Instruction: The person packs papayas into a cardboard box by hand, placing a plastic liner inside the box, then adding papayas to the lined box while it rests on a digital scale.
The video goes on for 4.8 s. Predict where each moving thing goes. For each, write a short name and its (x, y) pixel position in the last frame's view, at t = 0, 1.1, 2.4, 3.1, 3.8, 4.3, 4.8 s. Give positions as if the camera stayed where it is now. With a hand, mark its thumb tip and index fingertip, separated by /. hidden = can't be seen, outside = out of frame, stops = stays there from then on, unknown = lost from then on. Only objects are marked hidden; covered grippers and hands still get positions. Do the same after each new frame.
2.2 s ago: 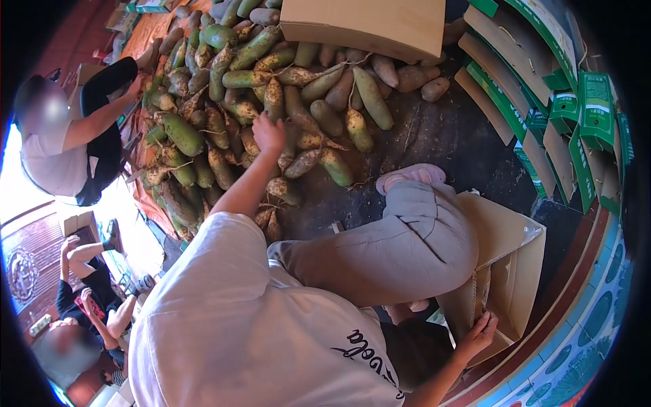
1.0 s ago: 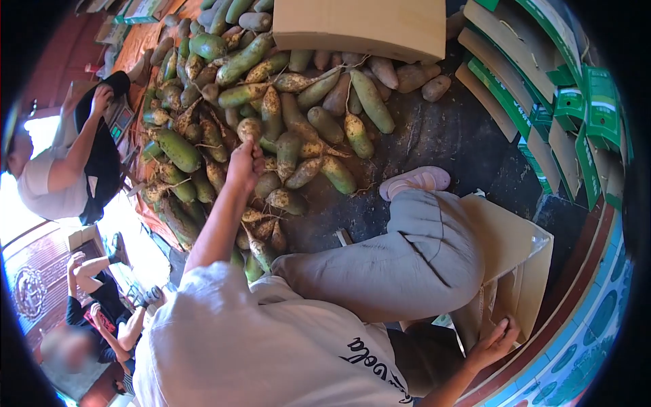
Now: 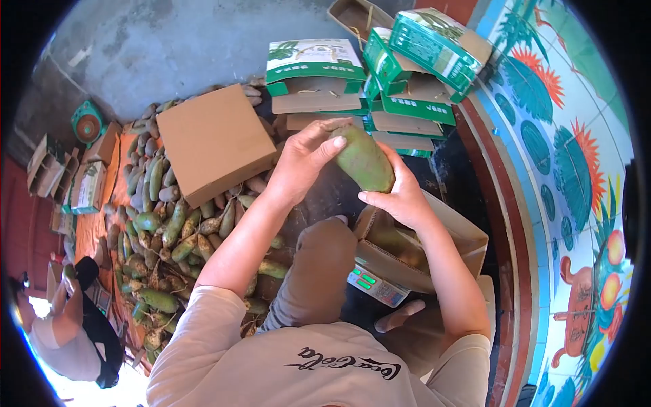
green papaya-like vegetable with pale dirty tip: (362, 159) (419, 245) (431, 239) hidden hidden hidden hidden
open brown cardboard box with plastic liner: (419, 242) (417, 244) (415, 245) (417, 240) (412, 238) (398, 240) (402, 239)
left hand: (343, 139)/(348, 123) (408, 294)/(398, 268) (403, 292)/(402, 267) (404, 288)/(399, 276) (334, 229)/(326, 211) (173, 306)/(159, 314) (163, 289)/(168, 295)
right hand: (362, 197)/(371, 144) (427, 263)/(420, 245) (385, 260)/(382, 260) (389, 240)/(390, 223) (429, 237)/(431, 230) (413, 260)/(418, 249) (417, 261)/(423, 248)

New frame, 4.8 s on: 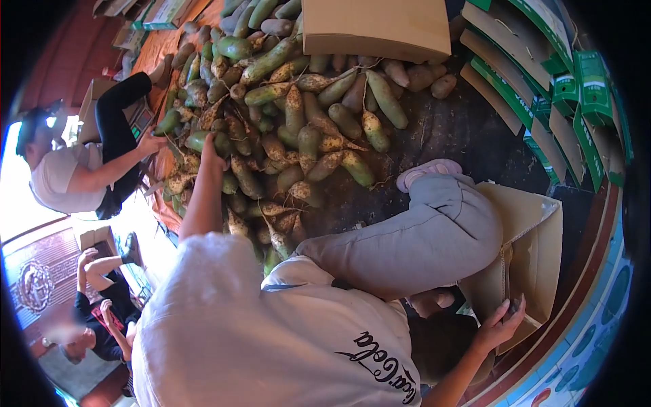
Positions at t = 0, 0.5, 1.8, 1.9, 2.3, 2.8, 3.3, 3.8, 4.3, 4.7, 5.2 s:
large long green papaya-like vegetable: (206, 142) (356, 96) (572, 157) (571, 162) (579, 180) (585, 202) (576, 273) (547, 311) (515, 274) (502, 259) (525, 273)
open brown cardboard box with plastic liner: (512, 263) (523, 282) stops
left hand: (215, 131)/(218, 139) (312, 144)/(334, 107) (541, 75)/(539, 78) (541, 77)/(538, 79) (555, 94)/(554, 93) (563, 113)/(567, 112) (561, 123)/(558, 119) (503, 285)/(504, 257) (483, 314)/(489, 280) stops
right hand: (510, 303)/(523, 296) (524, 253)/(546, 238) (553, 214)/(573, 185) (554, 217)/(572, 188) (559, 235)/(569, 205) (564, 253)/(568, 234) (558, 313)/(567, 290) (533, 338)/(547, 329) (509, 301)/(523, 281) (490, 273)/(505, 253) (511, 280)/(528, 259)

